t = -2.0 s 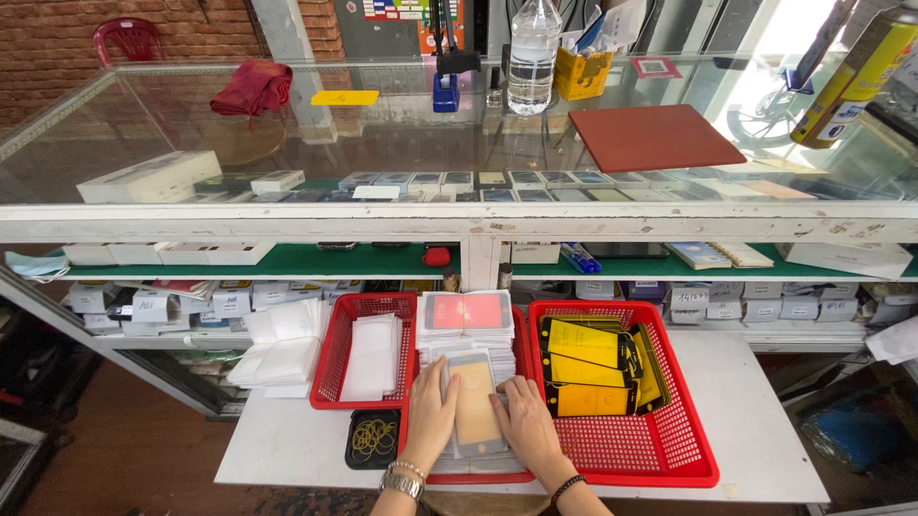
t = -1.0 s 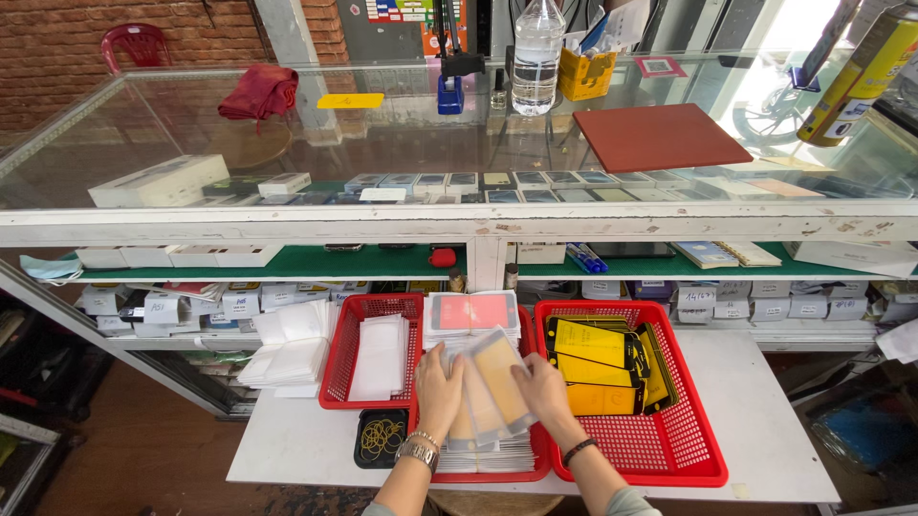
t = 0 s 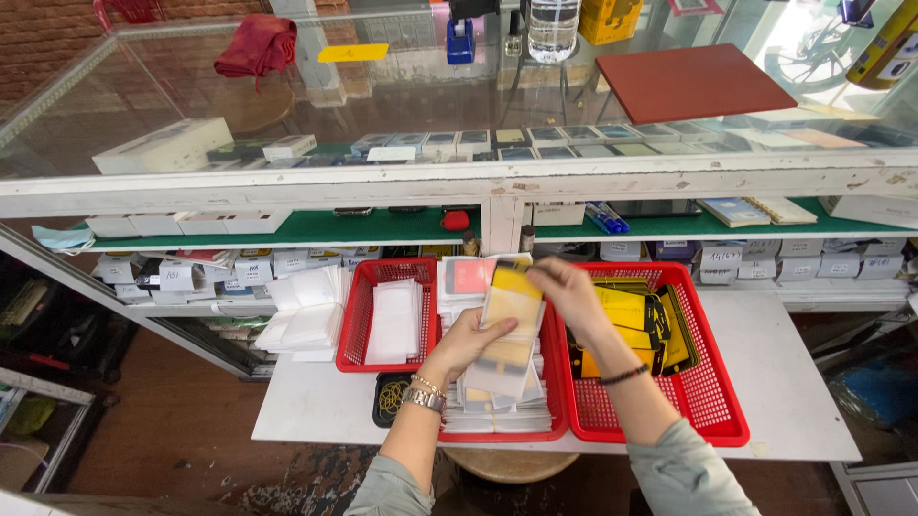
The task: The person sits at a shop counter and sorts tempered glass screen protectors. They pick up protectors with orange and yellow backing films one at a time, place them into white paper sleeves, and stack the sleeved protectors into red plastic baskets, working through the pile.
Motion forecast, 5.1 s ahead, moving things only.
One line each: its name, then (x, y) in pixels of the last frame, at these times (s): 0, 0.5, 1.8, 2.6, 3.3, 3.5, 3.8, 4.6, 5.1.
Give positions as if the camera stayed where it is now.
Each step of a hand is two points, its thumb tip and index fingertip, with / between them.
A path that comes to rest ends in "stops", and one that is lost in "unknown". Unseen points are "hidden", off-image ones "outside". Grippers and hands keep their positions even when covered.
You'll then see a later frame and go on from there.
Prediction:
white paper sleeve: (505, 338) (401, 320) (423, 298) stops
yellow-backed screen protector: (511, 318) (572, 290) (618, 304) (618, 304) hidden hidden hidden hidden hidden
white paper sleeve: (504, 366) (504, 366) (501, 357) (508, 312) (496, 356) (477, 345) (401, 327) (393, 328) (393, 328)
yellow-backed screen protector: (504, 366) (504, 366) (503, 357) (508, 304) (618, 299) (620, 306) (609, 312) (622, 335) (622, 335)
white paper sleeve: hidden hidden hidden (493, 376) (493, 376) (493, 376) (493, 376) (490, 351) (506, 309)
yellow-backed screen protector: hidden hidden hidden (493, 376) (493, 376) (493, 376) (493, 376) (490, 351) (507, 309)
left hand: (514, 321)/(522, 321) (407, 288)/(396, 296) (496, 347)/(462, 325) (502, 295)/(510, 293) (506, 329)/(509, 330) (481, 326)/(484, 322) (414, 322)/(400, 312) (465, 311)/(453, 305) (504, 289)/(509, 287)
right hand: (530, 274)/(524, 272) (613, 283)/(608, 281) (563, 319)/(572, 305) (513, 341)/(506, 329) (662, 290)/(659, 292) (625, 313)/(667, 292) (593, 311)/(613, 288) (473, 371)/(511, 322) (516, 342)/(510, 337)

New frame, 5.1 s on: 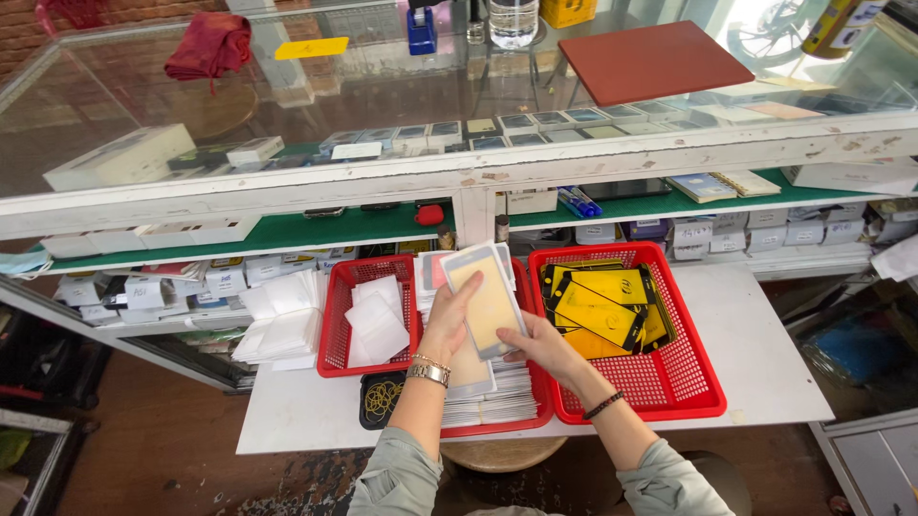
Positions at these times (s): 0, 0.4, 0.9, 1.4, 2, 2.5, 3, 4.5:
white paper sleeve: (485, 300) (516, 331) (454, 338) (383, 315) (377, 323) (377, 323) (377, 323) hidden
yellow-backed screen protector: (485, 300) (523, 317) (591, 288) (600, 288) (601, 287) (601, 287) (601, 287) hidden
white paper sleeve: (468, 365) (468, 365) (468, 365) (468, 365) (488, 338) (474, 302) (490, 336) (377, 322)
yellow-backed screen protector: (468, 365) (468, 365) (468, 365) (468, 365) (489, 338) (474, 303) (493, 330) (598, 290)
white paper sleeve: hidden hidden hidden hidden (478, 368) (478, 368) hidden (483, 336)
yellow-backed screen protector: hidden hidden hidden hidden (478, 368) (478, 368) hidden (482, 335)
left hand: (484, 279)/(490, 277) (526, 318)/(526, 314) (447, 308)/(451, 305) (379, 299)/(349, 287) (443, 315)/(436, 328) (465, 278)/(474, 274) (500, 314)/(502, 321) (470, 314)/(472, 306)
right hand: (500, 331)/(494, 326) (540, 287)/(537, 275) (617, 281)/(644, 269) (559, 297)/(573, 280) (505, 321)/(510, 319) (498, 342)/(492, 341) (511, 283)/(510, 286) (488, 329)/(492, 314)

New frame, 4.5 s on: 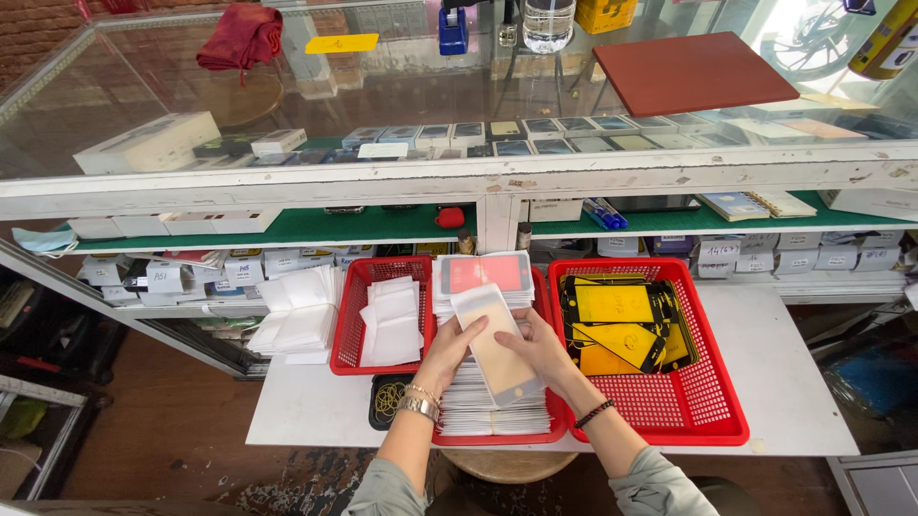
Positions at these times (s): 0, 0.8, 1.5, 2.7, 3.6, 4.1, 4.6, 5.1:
white paper sleeve: (496, 343) (510, 346) (494, 329) (395, 314) (392, 322) stops
yellow-backed screen protector: (496, 343) (512, 341) (614, 304) (619, 330) (609, 336) (611, 319) hidden hidden
stack of yellow-backed screen protectors: hidden hidden hidden (606, 324) (601, 330) (602, 319) (602, 314) (591, 283)
left hand: (484, 319)/(485, 311) (522, 326)/(523, 331) (488, 298)/(495, 303) (384, 286)/(330, 275) (582, 364)/(586, 287) (582, 364)/(577, 285) (580, 360)/(575, 291) (582, 285)/(584, 257)
right hand: (501, 336)/(506, 320) (538, 300)/(537, 299) (621, 299)/(657, 272) (605, 333)/(618, 329) (600, 366)/(587, 372) (612, 325)/(613, 322) (598, 308)/(605, 301) (608, 288)/(613, 266)

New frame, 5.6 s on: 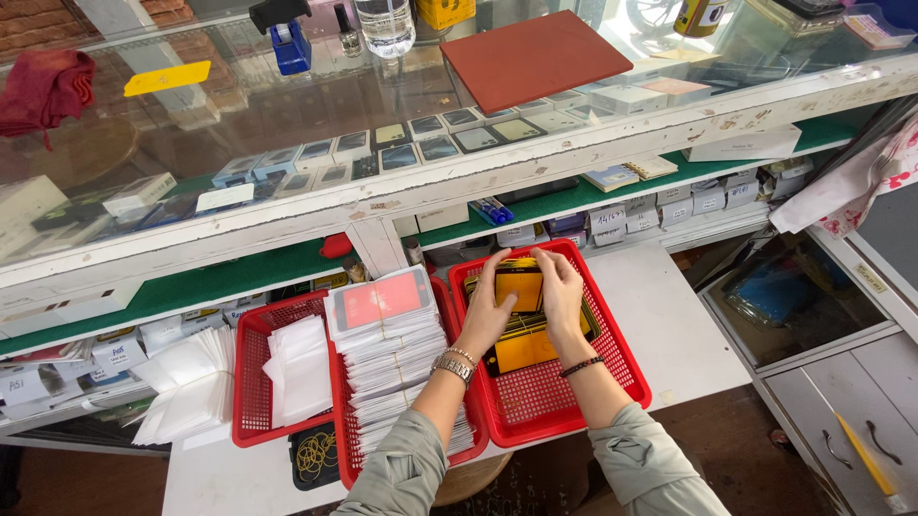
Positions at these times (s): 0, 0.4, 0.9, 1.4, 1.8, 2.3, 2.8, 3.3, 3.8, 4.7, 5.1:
stack of yellow-backed screen protectors: (518, 285) (517, 287) (489, 274) (441, 319) (414, 328) (422, 335) (419, 331) (419, 328) (418, 330) (397, 314) (421, 338)
left hand: (516, 296)/(507, 251) (520, 285)/(492, 258) (492, 264)/(480, 247) (437, 293)/(435, 276) (401, 314)/(412, 301) (382, 319)/(400, 308) (375, 319)/(386, 304) (401, 306)/(404, 300) (402, 334)/(392, 310) (390, 300)/(365, 287) (438, 373)/(389, 299)
right hand: (543, 257)/(534, 253) (552, 269)/(528, 256) (473, 318)/(521, 262) (438, 344)/(432, 325) (419, 342)/(447, 316) (442, 340)/(434, 339) (446, 334)/(436, 332) (427, 328)/(421, 325) (420, 343)/(421, 327) (389, 362)/(412, 280) (415, 389)/(409, 314)

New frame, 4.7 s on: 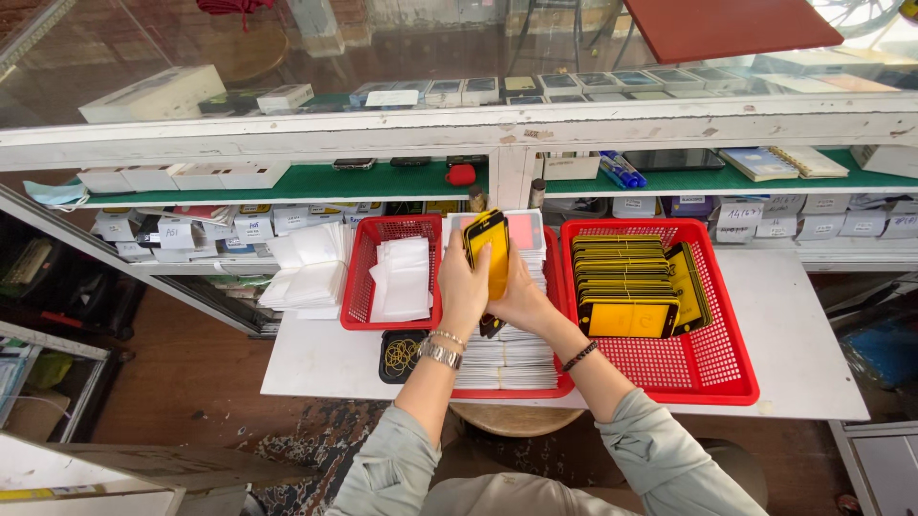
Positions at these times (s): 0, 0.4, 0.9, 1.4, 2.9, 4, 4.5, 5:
stack of yellow-backed screen protectors: (488, 261) (506, 289) (498, 291) (502, 290) (495, 288) (511, 289) (512, 295) (524, 299)
left hand: (487, 244)/(466, 226) (520, 324)/(487, 243) (521, 325)/(510, 245) (427, 309)/(422, 317) (518, 332)/(495, 268) (503, 271)/(540, 287) (508, 277)/(538, 292) (519, 270)/(541, 285)
right hand: (470, 303)/(509, 233) (487, 335)/(498, 264) (491, 346)/(498, 263) (487, 329)/(501, 277) (486, 330)/(494, 277) (569, 285)/(553, 296) (598, 261)/(562, 266) (524, 306)/(544, 275)

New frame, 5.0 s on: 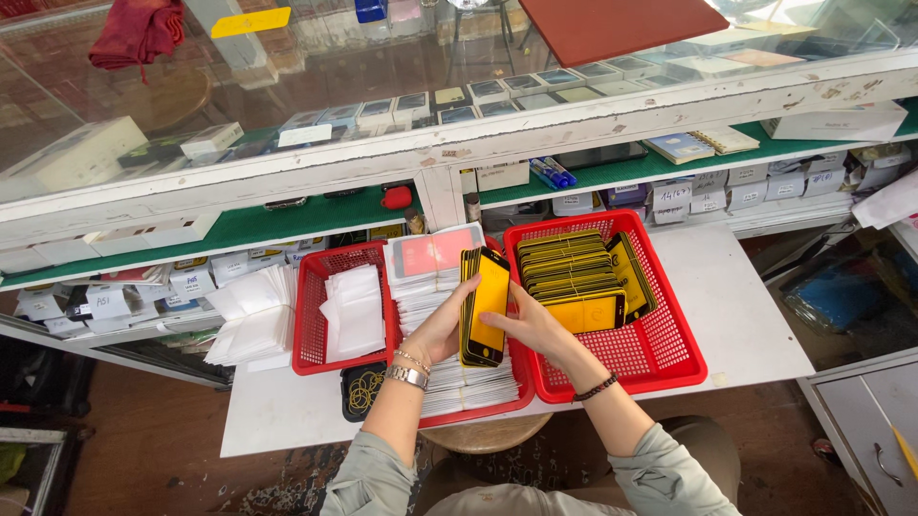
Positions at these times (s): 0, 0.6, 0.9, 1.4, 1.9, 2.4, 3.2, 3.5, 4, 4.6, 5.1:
stack of yellow-backed screen protectors: (485, 307) (483, 291) (485, 295) (500, 306) (489, 307) (469, 305) (490, 273) (539, 289) (581, 314) stops
left hand: (475, 279)/(501, 290) (469, 290)/(484, 283) (486, 299)/(495, 287) (505, 313)/(513, 296) (499, 300)/(514, 314) (466, 300)/(501, 292) (495, 275)/(516, 275) (550, 303)/(536, 248) (557, 330)/(557, 315) (552, 309)/(559, 300) (539, 297)/(540, 291)
right hand: (485, 315)/(502, 279) (496, 306)/(499, 273) (492, 310)/(495, 275) (478, 281)/(527, 249) (491, 253)/(498, 240) (557, 230)/(526, 242) (547, 259)/(535, 278) (562, 285)/(546, 280) (588, 296)/(584, 299) (552, 361)/(556, 338) (552, 344)/(554, 346)

